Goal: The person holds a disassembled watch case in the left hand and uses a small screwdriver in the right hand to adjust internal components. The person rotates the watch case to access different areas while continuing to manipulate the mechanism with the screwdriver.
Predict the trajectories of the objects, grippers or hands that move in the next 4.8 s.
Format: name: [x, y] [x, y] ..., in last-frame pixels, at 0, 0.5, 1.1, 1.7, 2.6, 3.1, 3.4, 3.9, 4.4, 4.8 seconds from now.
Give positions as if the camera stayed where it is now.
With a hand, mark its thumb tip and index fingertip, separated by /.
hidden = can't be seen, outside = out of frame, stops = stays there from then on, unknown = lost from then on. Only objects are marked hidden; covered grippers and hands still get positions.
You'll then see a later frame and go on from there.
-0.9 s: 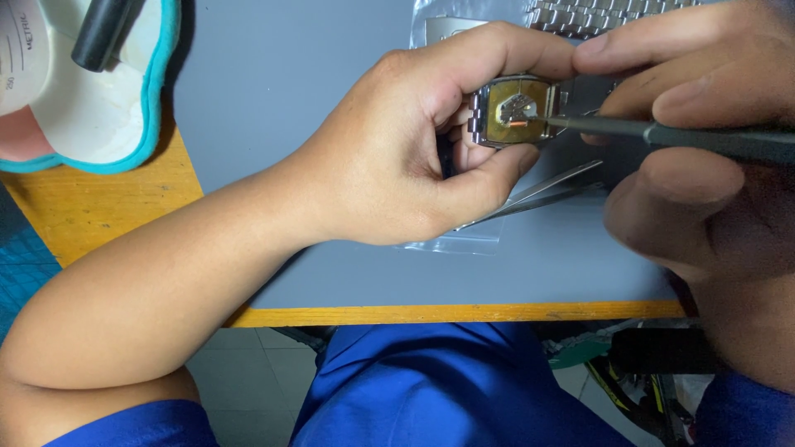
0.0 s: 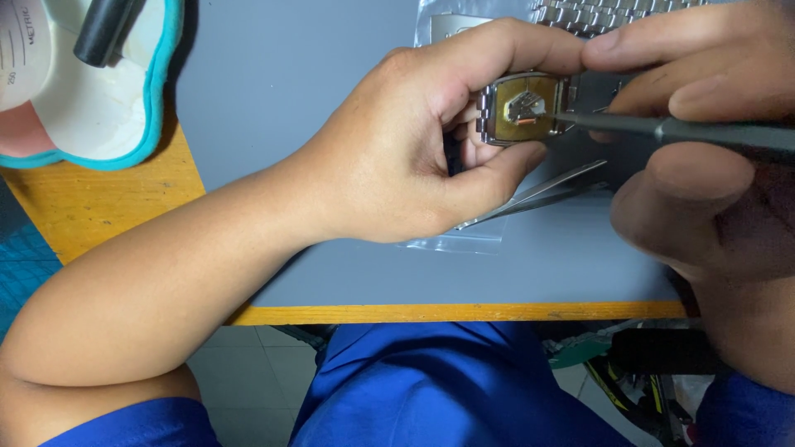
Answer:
open watch case with brass-colored interior: [524, 108] [526, 108] [537, 106] [537, 106] [540, 108] [542, 115] [541, 116] [542, 120] [553, 116] [523, 168]
small black screwdriver: [702, 134] [706, 127] [735, 117] [738, 119] [739, 134] [747, 152] [745, 154] [747, 162] outside outside
left hand: [534, 151]/[586, 67] [534, 149]/[584, 66] [549, 149]/[594, 62] [552, 149]/[593, 54] [555, 152]/[598, 59] [555, 156]/[599, 70] [555, 154]/[597, 72] [556, 155]/[596, 78] [559, 164]/[608, 64] [519, 202]/[554, 129]
right hand: [676, 159]/[680, 96] [683, 156]/[641, 114] [679, 123]/[660, 95] [650, 135]/[676, 102] [657, 105]/[658, 125] [672, 105]/[666, 137] [689, 97]/[673, 142] [714, 93]/[682, 155] outside outside

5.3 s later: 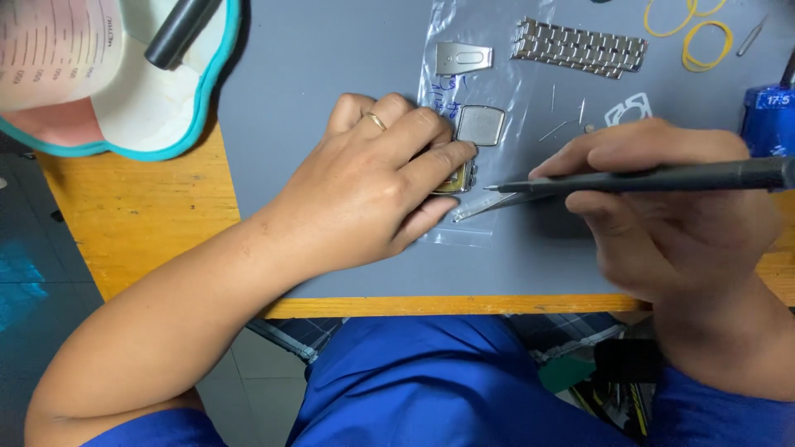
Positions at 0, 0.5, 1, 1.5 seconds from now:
small black screwdriver: [652, 180] [601, 213] [603, 213] [596, 211]
right hand: [574, 193]/[608, 151] [551, 216]/[564, 189] [551, 214]/[563, 191] [545, 213]/[558, 189]

